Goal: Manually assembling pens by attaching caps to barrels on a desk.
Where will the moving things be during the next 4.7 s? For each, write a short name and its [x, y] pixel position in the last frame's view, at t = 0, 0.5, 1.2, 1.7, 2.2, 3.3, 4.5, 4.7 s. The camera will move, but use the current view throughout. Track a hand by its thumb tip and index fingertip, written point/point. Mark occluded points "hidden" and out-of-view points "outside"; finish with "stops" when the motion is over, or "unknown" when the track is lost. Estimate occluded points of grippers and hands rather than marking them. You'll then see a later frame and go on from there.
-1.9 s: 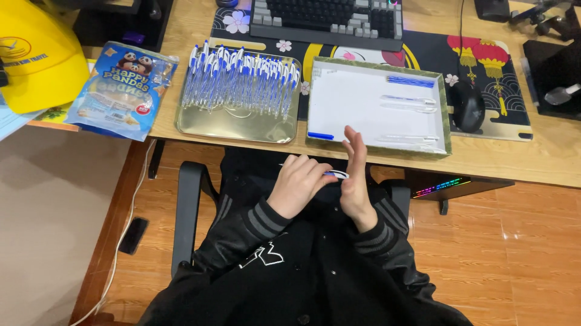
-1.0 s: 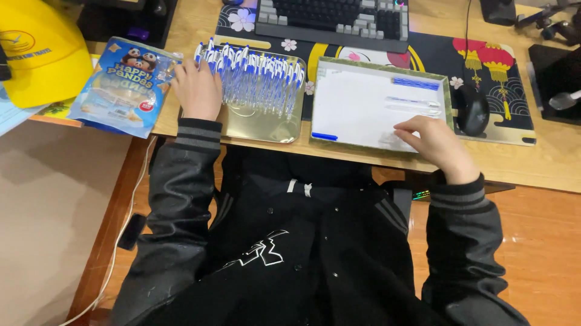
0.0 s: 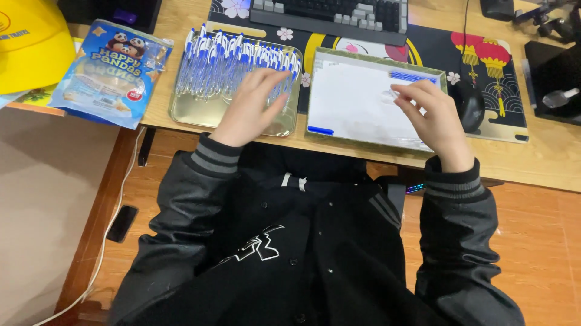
clear pen barrel with white clip: [396, 95] [285, 105] [280, 144] [293, 158] [308, 167] [301, 160] stops
thin blue ink refill: hidden hidden hidden hidden hidden hidden [414, 74] [408, 104]
left hand: [285, 97]/[291, 75] [282, 112]/[280, 99] [287, 145]/[301, 129] [314, 150]/[323, 142] [327, 166]/[334, 161] [318, 158]/[327, 155] [309, 153]/[318, 140] [312, 155]/[318, 140]
right hand: [396, 102]/[391, 89] [342, 92]/[337, 84] [335, 67]/[338, 67] [327, 128]/[324, 119] [329, 164]/[327, 160] [408, 86]/[410, 90] [414, 69]/[420, 55] [412, 98]/[404, 91]

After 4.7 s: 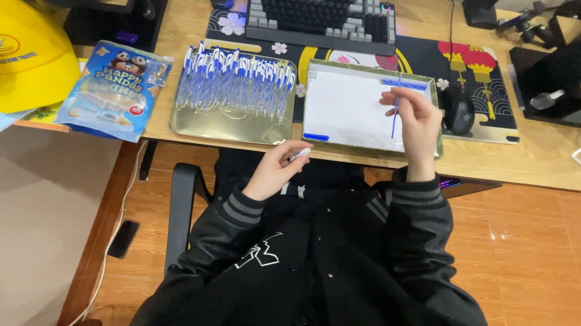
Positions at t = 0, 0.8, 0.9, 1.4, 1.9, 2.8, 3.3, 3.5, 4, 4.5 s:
clear pen barrel with white clip: [294, 158] [300, 166] [299, 166] [300, 165] [295, 160] [291, 159] [295, 162] [302, 171] stops
thin blue ink refill: [397, 105] [345, 143] [347, 143] [335, 146] [322, 145] hidden hidden hidden hidden hidden
blue pen plunger cap: hidden hidden hidden hidden hidden [321, 133] [340, 142] [348, 158] [333, 161] [328, 161]
left hand: [307, 157]/[312, 143] [314, 164]/[320, 152] [314, 166]/[321, 153] [314, 165]/[320, 153] [309, 159]/[316, 146] [306, 155]/[312, 143] [311, 157]/[318, 146] [319, 164]/[326, 157] stops
right hand: [400, 99]/[392, 92] [334, 148]/[332, 142] [335, 148]/[334, 142] [322, 153]/[322, 153] [312, 151]/[307, 142] [325, 135]/[325, 132] [334, 153]/[333, 141] [339, 160]/[340, 156] [330, 162]/[329, 159] [326, 163]/[322, 160]

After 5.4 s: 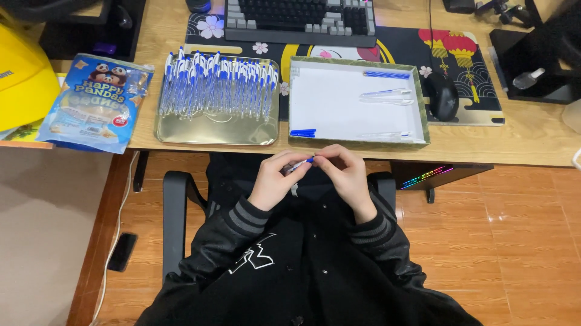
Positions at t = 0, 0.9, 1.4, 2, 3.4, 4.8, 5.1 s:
clear pen barrel with white clip: [290, 169] [277, 154] [289, 157] [294, 164] [209, 74] hidden hidden
blue pen plunger cap: [310, 160] [307, 151] [321, 157] [327, 166] hidden hidden hidden
clear pen barrel with white clip: hidden hidden hidden hidden hidden [382, 123] [346, 131]
left hand: [310, 165]/[312, 156] [298, 156]/[281, 142] [299, 159]/[299, 148] [305, 166]/[303, 157] [210, 75]/[209, 64] [253, 129]/[257, 128] [303, 154]/[302, 128]
right hand: [317, 158]/[318, 155] [312, 156]/[308, 143] [345, 162]/[363, 123] [345, 166]/[361, 123] [400, 114]/[404, 88] [380, 129]/[379, 120] [342, 139]/[346, 123]

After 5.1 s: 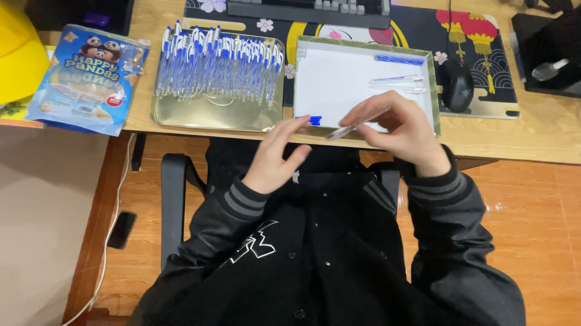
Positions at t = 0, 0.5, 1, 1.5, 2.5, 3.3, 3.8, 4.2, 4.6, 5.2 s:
clear pen barrel with white clip: [358, 123] [269, 124] [269, 146] [285, 164] [297, 149] [296, 148] [294, 150] [296, 149] [296, 157] [290, 156]
thin blue ink refill: hidden hidden hidden hidden hidden hidden [393, 65] [403, 57] [375, 115] [335, 127]
left hand: [309, 145]/[309, 117] [252, 121]/[253, 118] [253, 121]/[265, 131] [293, 141]/[305, 132] [300, 146]/[309, 139] [305, 147]/[305, 143] [303, 150]/[305, 146] [302, 146]/[310, 142] [308, 155]/[315, 149] [306, 155]/[312, 147]
right hand: [352, 132]/[358, 115] [322, 100]/[315, 95] [309, 72]/[304, 73] [315, 86]/[314, 86] [305, 145]/[300, 139] [397, 64]/[400, 68] [407, 63]/[407, 66] [402, 61]/[405, 43] [370, 118]/[364, 111] [331, 130]/[333, 114]

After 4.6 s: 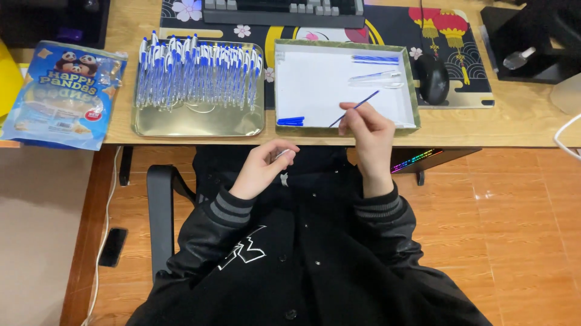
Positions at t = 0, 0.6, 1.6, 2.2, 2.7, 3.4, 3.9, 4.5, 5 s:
clear pen barrel with white clip: [281, 156] [274, 155] [271, 148] [266, 148] [267, 149] [266, 148] [264, 150] stops
thin blue ink refill: [354, 109] [315, 123] hidden hidden hidden hidden hidden hidden hidden
blue pen plunger cap: hidden hidden [288, 118] [296, 119] [297, 128] [288, 143] [293, 137] [289, 141] [286, 139]
left hand: [292, 153]/[298, 147] [289, 153]/[295, 144] [281, 144]/[288, 138] [278, 140]/[286, 134] [280, 141]/[286, 135] [280, 140]/[284, 132] [280, 140]/[284, 133] stops
right hand: [349, 111]/[343, 105] [311, 126]/[312, 110] [287, 121]/[286, 117] [296, 121]/[288, 108] [294, 136]/[285, 120] [290, 145]/[286, 139] [294, 139]/[286, 125] [291, 142]/[288, 135] [294, 135]/[289, 128]

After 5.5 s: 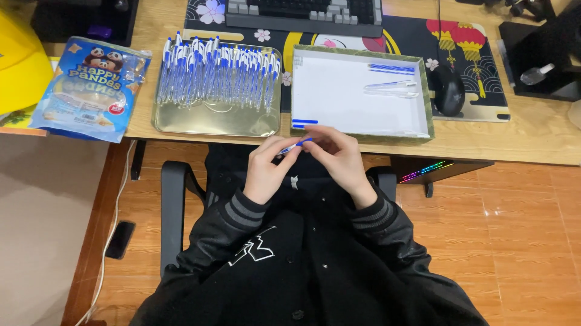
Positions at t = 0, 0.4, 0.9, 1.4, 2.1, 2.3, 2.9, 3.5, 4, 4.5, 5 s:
clear pen barrel with white clip: [281, 153] [280, 151] [287, 144] [296, 151] [168, 59] [167, 53] hidden hidden hidden hidden hidden
blue pen plunger cap: [304, 141] [300, 144] [318, 142] [328, 152] hidden hidden hidden hidden hidden hidden hidden
clear pen barrel with white clip: hidden hidden hidden hidden hidden hidden [384, 130] [385, 119] [318, 121] [243, 107] [248, 119]
left hand: [298, 148]/[301, 138] [297, 148]/[298, 140] [296, 146]/[299, 137] [308, 156]/[306, 146] [173, 66]/[170, 47] [185, 68]/[180, 59] [196, 73]/[197, 71] [207, 74]/[210, 71] [312, 125]/[312, 100] [243, 120]/[244, 107] [249, 125]/[254, 113]
right hand: [305, 143]/[303, 128] [303, 146]/[304, 140] [326, 139]/[322, 138] [350, 146]/[358, 107] [374, 120]/[377, 98] [366, 111]/[363, 101] [394, 131]/[391, 123] [387, 124]/[386, 117] [324, 124]/[314, 115] [314, 57]/[314, 60] [306, 62]/[304, 61]

